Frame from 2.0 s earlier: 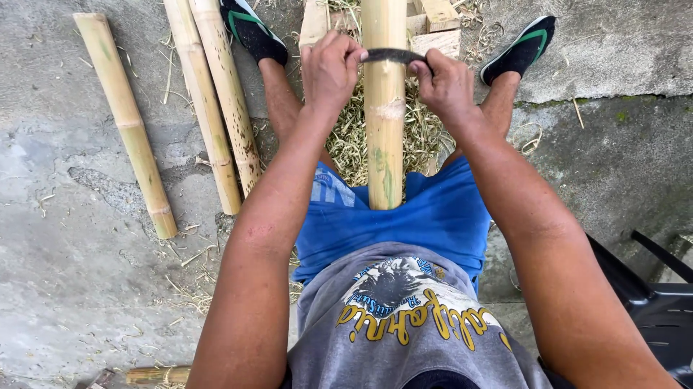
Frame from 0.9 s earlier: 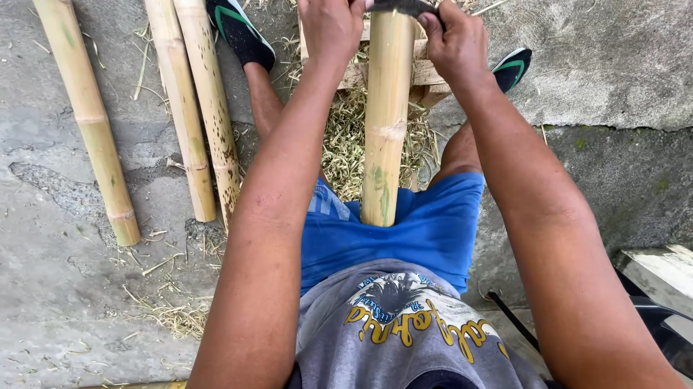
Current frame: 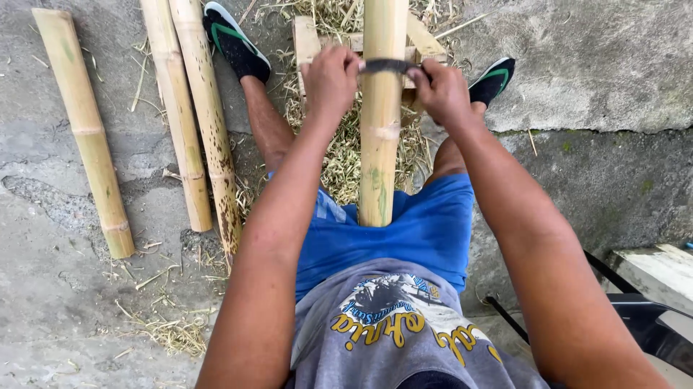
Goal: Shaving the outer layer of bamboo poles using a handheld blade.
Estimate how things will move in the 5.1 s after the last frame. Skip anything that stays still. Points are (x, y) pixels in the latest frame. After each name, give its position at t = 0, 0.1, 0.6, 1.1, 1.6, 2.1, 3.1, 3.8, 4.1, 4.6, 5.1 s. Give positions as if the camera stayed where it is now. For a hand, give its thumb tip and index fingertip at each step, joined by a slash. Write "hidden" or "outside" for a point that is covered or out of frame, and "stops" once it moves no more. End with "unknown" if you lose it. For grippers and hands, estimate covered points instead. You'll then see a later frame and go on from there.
curved metal blade: (396, 66) (399, 29) (397, 16) (393, 123) (398, 38) (398, 7) (390, 115) (381, 163) (384, 109) (383, 100) (387, 110)
left hand: (361, 63)/(356, 69) (361, 23)/(354, 30) (355, 7)/(349, 15) (358, 119)/(354, 126) (362, 28)/(354, 34) outside (354, 113)/(344, 114) (351, 157)/(347, 158) (351, 99)/(347, 99) (355, 90)/(350, 91) (359, 96)/(354, 98)
right hand: (411, 70)/(425, 82) (414, 35)/(423, 51) (410, 19)/(422, 26) (404, 126)/(418, 135) (413, 42)/(422, 59) (411, 13)/(414, 23) (398, 120)/(406, 125) (393, 167)/(404, 174) (394, 115)/(407, 125) stops

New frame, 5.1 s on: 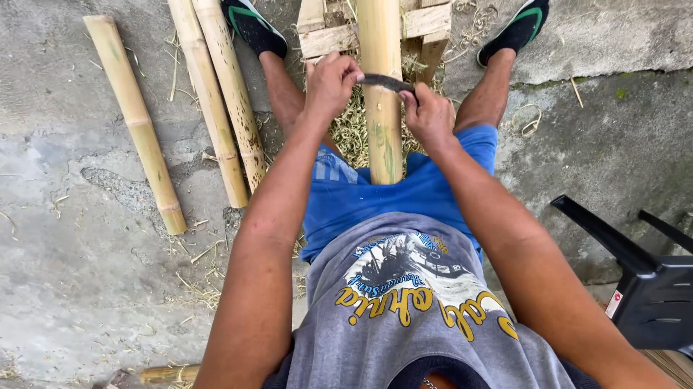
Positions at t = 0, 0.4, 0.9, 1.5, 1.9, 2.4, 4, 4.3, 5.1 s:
curved metal blade: (391, 83) (399, 130) (396, 128) (458, 92) (454, 79) (476, 37) outside outside (387, 14)
thick bamboo pole: (381, 71) (381, 71) (381, 71) (379, 78) (379, 73) (385, 67) (376, 52) stops
left hand: (361, 71)/(357, 74) (370, 122)/(367, 125) (366, 125)/(361, 127) (406, 176)/(358, 119) (366, 88)/(335, 76) (410, 104)/(362, 75) outside unknown
right hand: (402, 87)/(416, 99) (414, 129)/(428, 137) (405, 131)/(424, 138) (469, 109)/(460, 126) (464, 100)/(453, 117) (483, 64)/(466, 83) outside outside (399, 17)/(414, 31)

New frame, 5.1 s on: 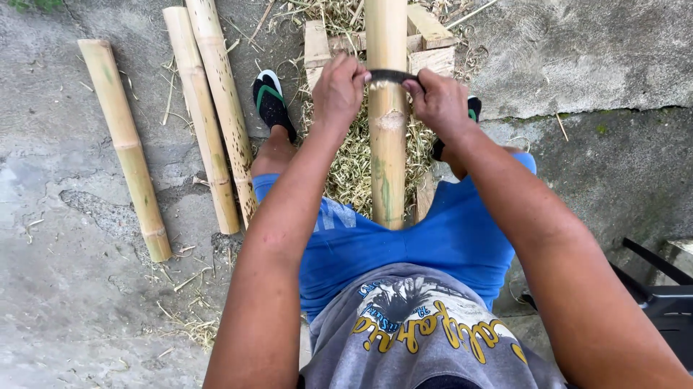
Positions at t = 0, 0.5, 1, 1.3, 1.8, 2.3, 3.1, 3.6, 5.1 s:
curved metal blade: (395, 76) (394, 52) outside outside (393, 73) (390, 112) (382, 31) (389, 106) (388, 112)
left hand: (366, 72)/(359, 80) (365, 41)/(359, 47) outside outside (364, 68)/(354, 74) (363, 109)/(358, 111) (347, 30)/(339, 34) (362, 110)/(354, 111) (354, 110)/(352, 113)
right hand: (407, 79)/(420, 92) (407, 57)/(417, 70) outside/(409, 1) (403, 8)/(410, 24) (401, 75)/(417, 87) (404, 106)/(412, 114) (397, 33)/(404, 44) (398, 116)/(414, 121) (398, 113)/(410, 120)

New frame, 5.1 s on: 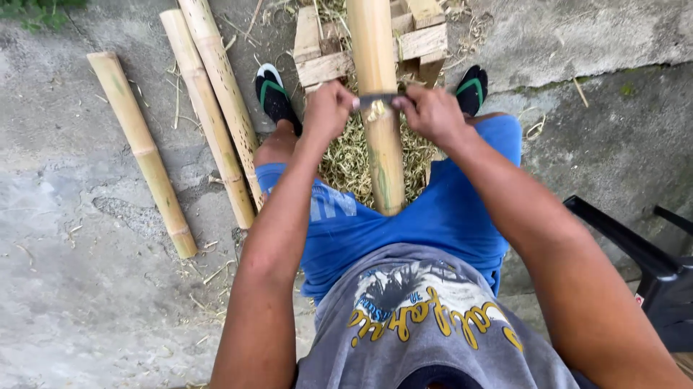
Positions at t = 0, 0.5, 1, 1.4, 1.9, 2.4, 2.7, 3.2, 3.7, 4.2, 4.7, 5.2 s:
curved metal blade: (386, 99) (382, 55) outside (386, 56) (386, 107) (375, 34) (377, 22) (381, 27) (385, 33) (389, 38) (398, 114) (389, 29)
thick bamboo pole: (378, 95) (378, 95) (378, 95) (378, 95) (378, 95) (381, 116) (385, 117) (388, 112) stops
left hand: (352, 101)/(350, 104) (354, 54)/(346, 59) outside (355, 58)/(346, 62) (354, 97)/(350, 99) (416, 150)/(358, 125) (405, 153)/(366, 122) (369, 68)/(344, 43) unknown
right hand: (395, 100)/(409, 105) (392, 60)/(404, 70) (393, 3)/(398, 6) (392, 59)/(413, 67) (399, 99)/(406, 107) (392, 41)/(397, 55) (394, 29)/(404, 40) outside outside (395, 40)/(411, 47) (404, 119)/(418, 120) (405, 30)/(413, 28)

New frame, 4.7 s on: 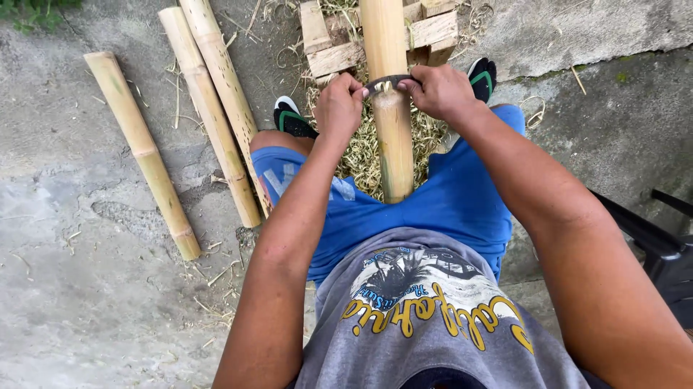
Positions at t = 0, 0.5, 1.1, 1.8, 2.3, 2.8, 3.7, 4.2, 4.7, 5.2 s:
curved metal blade: (393, 80) outside (391, 80) (393, 70) (378, 1) (382, 39) (389, 99) outside outside (358, 2)
thick bamboo pole: (388, 78) (388, 78) (388, 78) (388, 78) (388, 78) (388, 78) (388, 78) (366, 102) (368, 100) (366, 86)
left hand: (363, 89)/(356, 92) outside (364, 82)/(356, 84) (361, 65)/(361, 71) outside/(343, 1) outside (361, 101)/(358, 103) (389, 145)/(349, 121) (384, 142)/(379, 121) (331, 11)/(327, 14)
right hand: (399, 85)/(414, 86) outside (399, 79)/(419, 85) (406, 77)/(413, 92) (392, 9)/(398, 23) outside (400, 102)/(413, 107) outside/(427, 25) (419, 1)/(414, 25) (375, 2)/(387, 17)

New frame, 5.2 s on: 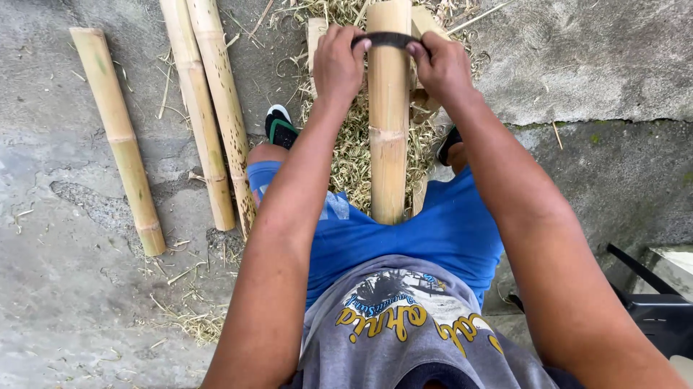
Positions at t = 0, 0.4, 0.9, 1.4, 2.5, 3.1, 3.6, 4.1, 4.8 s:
curved metal blade: (395, 39) (397, 28) (400, 99) (403, 126) (394, 60) (391, 145) (400, 39) (399, 38) (395, 143)
left hand: (368, 43)/(362, 45) (366, 25)/(356, 30) (375, 98)/(362, 102) (371, 121)/(366, 123) (366, 60)/(357, 65) (363, 141)/(359, 148) (373, 38)/(364, 41) (369, 33)/(359, 33) (367, 145)/(364, 147)
right hand: (412, 43)/(421, 59) (411, 33)/(416, 33) (411, 101)/(423, 112) (412, 143)/(418, 147) (407, 59)/(426, 72) (408, 135)/(421, 141) (421, 41)/(425, 60) unknown

